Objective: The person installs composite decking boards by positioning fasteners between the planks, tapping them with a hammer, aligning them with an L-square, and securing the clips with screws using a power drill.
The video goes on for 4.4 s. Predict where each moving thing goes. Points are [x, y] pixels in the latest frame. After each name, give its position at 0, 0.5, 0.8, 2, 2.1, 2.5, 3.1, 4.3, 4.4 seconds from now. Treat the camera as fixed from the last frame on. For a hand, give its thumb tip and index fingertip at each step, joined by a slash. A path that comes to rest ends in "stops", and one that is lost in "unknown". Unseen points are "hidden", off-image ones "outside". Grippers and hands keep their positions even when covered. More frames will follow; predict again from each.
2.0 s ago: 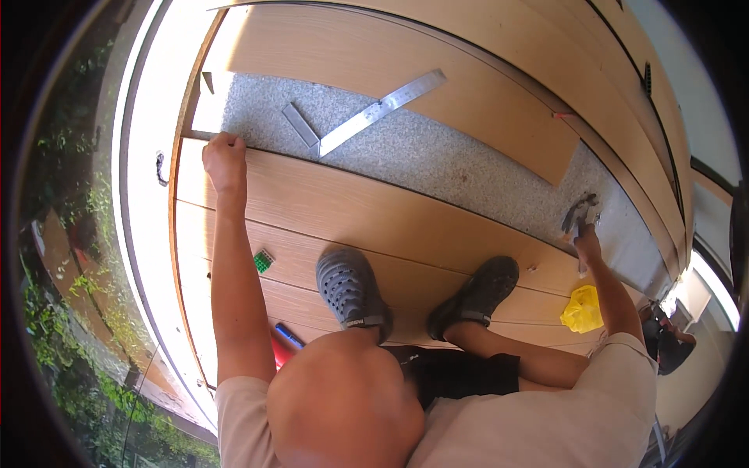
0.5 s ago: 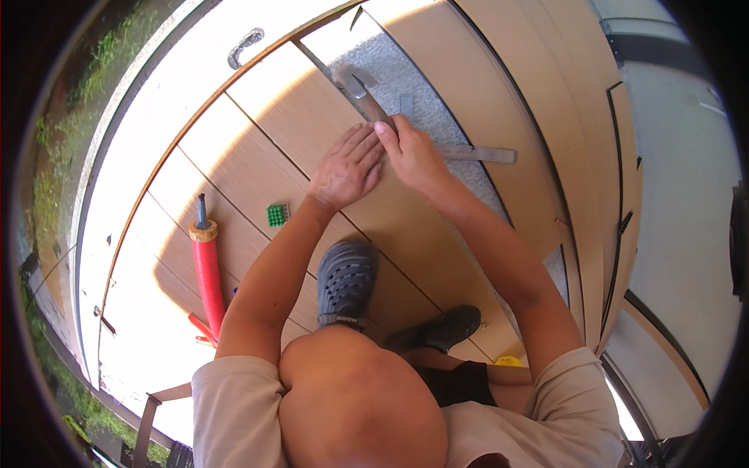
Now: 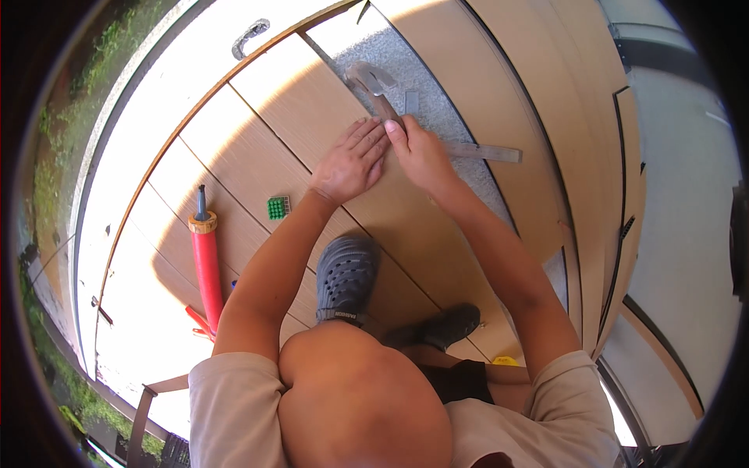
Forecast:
claw hammer with wooden handle: [385, 108] [391, 109] [468, 182] [445, 208] [445, 207] [414, 146] [381, 124] [383, 104] [374, 105]
steel L-square: [459, 150] [459, 150] [449, 146] [320, 36] [323, 42] [314, 35] [316, 33] [319, 29] [323, 32]
left hand: [380, 159]/[389, 134] [377, 157]/[389, 133] [430, 147]/[438, 127] [333, 29]/[322, 26] [332, 32]/[322, 29] [328, 33]/[316, 29] [328, 33]/[316, 30] [331, 35]/[318, 32] [335, 38]/[321, 34]
right hand: [392, 124]/[400, 129] [398, 130]/[407, 134] [461, 201]/[456, 201] [435, 234]/[431, 232] [435, 231]/[430, 230] [415, 174]/[410, 172] [377, 139]/[385, 143] [382, 124]/[389, 135] [382, 125]/[390, 136]

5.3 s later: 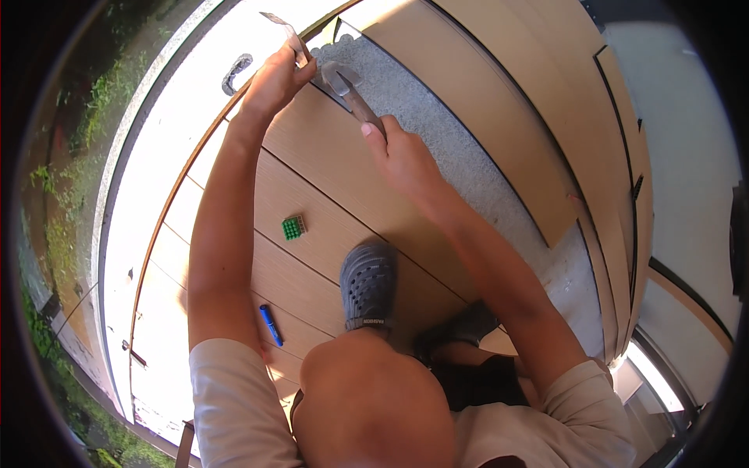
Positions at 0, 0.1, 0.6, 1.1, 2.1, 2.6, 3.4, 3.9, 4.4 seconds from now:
claw hammer with wooden handle: [359, 106] [368, 109] [397, 125] [523, 196] [529, 386] [552, 325] [552, 313] stops
steel L-square: [302, 56] [306, 51] [307, 45] [224, 181] [266, 227] [315, 272] stops
small metal decking clip: [513, 310] [513, 310] [513, 310] [513, 310] [513, 310] [513, 310] [509, 310] [521, 275] [517, 275]
left hand: [315, 60]/[303, 57] [317, 59]/[305, 56] [319, 45]/[307, 46] [237, 177]/[226, 168] [274, 238]/[264, 214] [367, 245]/[378, 223] [497, 307]/[502, 301] [515, 265]/[519, 265] [507, 265]/[513, 269]
right hand: [368, 128]/[381, 136] [370, 131]/[383, 140] [401, 145]/[404, 155] [509, 195]/[510, 196] [530, 380]/[525, 384] [548, 321]/[548, 322] [549, 313]/[551, 312] stops

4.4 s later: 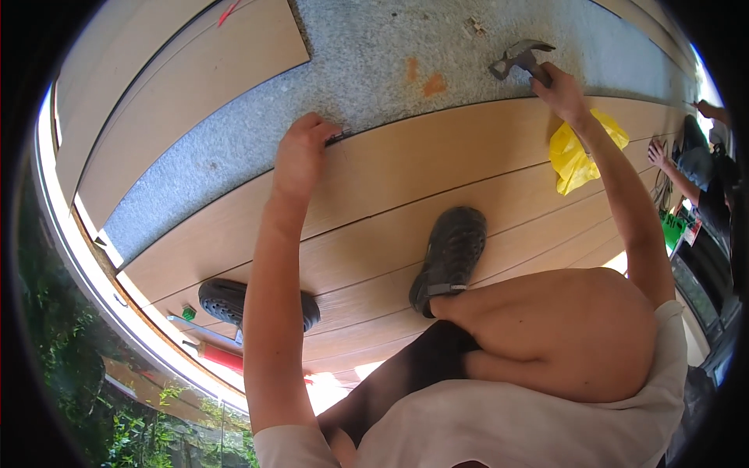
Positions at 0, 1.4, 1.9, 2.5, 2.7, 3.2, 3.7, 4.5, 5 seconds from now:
claw hammer with wooden handle: [541, 75] [357, 81] [355, 81] [348, 85] [354, 83] [389, 57] [394, 77] [358, 81] [354, 81]
left hand: [319, 141]/[337, 130] [305, 153]/[303, 153] [303, 155]/[303, 155] [301, 157]/[302, 156] [303, 159]/[304, 156] [380, 180]/[383, 158] [399, 206]/[399, 175] stops
right hand: [535, 80]/[542, 77] [361, 86]/[354, 74] [363, 84]/[355, 77] [356, 91]/[351, 82] [363, 91]/[359, 82] [397, 68]/[391, 59] [405, 82]/[395, 73] [370, 86]/[360, 76] [365, 94]/[357, 80]

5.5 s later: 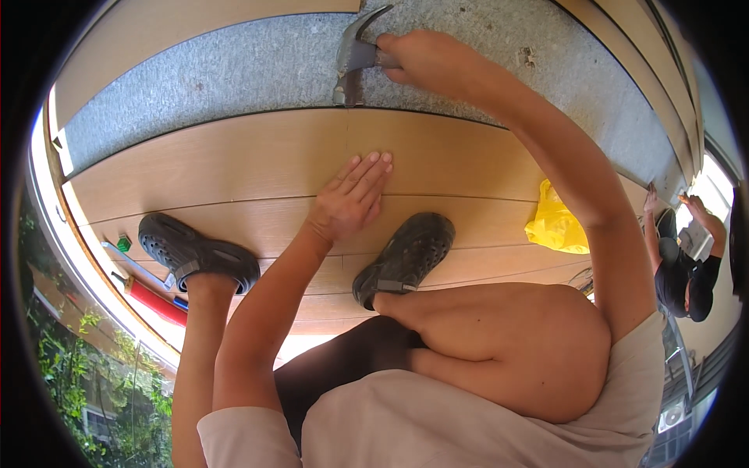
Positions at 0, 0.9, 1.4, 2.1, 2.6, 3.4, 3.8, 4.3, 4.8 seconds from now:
claw hammer with wooden handle: [389, 57] [391, 59] [414, 54] [463, 62] [483, 66] [486, 82] stops
left hand: [375, 195]/[387, 168] [374, 194]/[388, 168] [373, 195]/[388, 169] [373, 194]/[387, 167] [375, 217]/[385, 193] [340, 241]/[348, 211] [353, 201]/[366, 172] [401, 135]/[405, 105] [392, 135]/[392, 103]
right hand: [392, 74]/[393, 57] [391, 71]/[395, 54] [401, 70]/[412, 56] [441, 71]/[454, 68] [469, 70]/[482, 66] [413, 120]/[417, 114] [412, 122]/[415, 116] [409, 123]/[414, 120] [397, 126]/[404, 120]

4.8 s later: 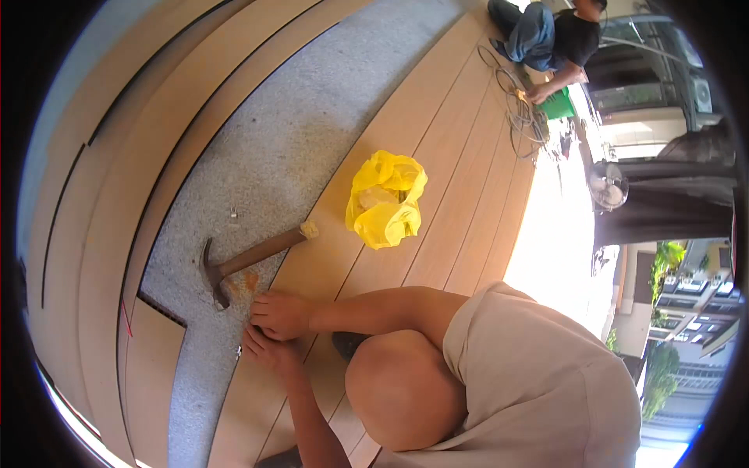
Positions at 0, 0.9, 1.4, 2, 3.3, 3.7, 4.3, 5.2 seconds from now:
green tote bag with black handles: [557, 104] [557, 104] [557, 104] [557, 104] [557, 104] [557, 104] [557, 104] [553, 78]
left hand: [270, 330]/[246, 325] [240, 346]/[229, 329] [197, 362]/[185, 341] [261, 377]/[259, 376] unknown
right hand: [259, 332]/[256, 327] [392, 282]/[396, 261] [401, 281]/[405, 261] [401, 265]/[397, 253] [491, 306]/[486, 300] [504, 247]/[499, 243] [496, 264]/[491, 266] [540, 85]/[542, 79]

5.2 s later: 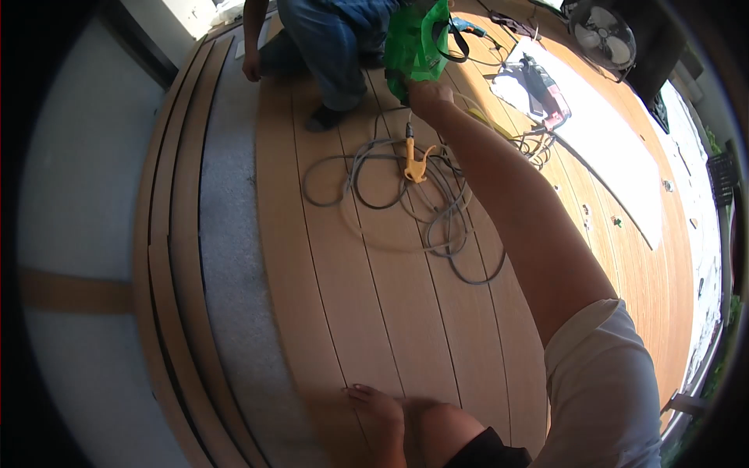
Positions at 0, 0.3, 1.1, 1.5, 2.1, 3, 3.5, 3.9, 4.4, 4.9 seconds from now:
green tote bag with black handles: [417, 42] [409, 55] [447, 418] [459, 431] stops
left hand: [387, 393]/[354, 385] [407, 394]/[356, 384] [373, 381]/[355, 376] [360, 405]/[365, 391] [413, 467]/[394, 453] [410, 465]/[407, 461] [412, 464]/[408, 459] [413, 460]/[410, 456] outside outside
right hand: [413, 96]/[406, 79] [442, 121]/[436, 117] [502, 387]/[499, 381] [502, 433]/[496, 432] [434, 403]/[430, 394] [418, 382]/[416, 374] [440, 389]/[437, 389] [454, 408]/[455, 401] outside outside/[496, 440]

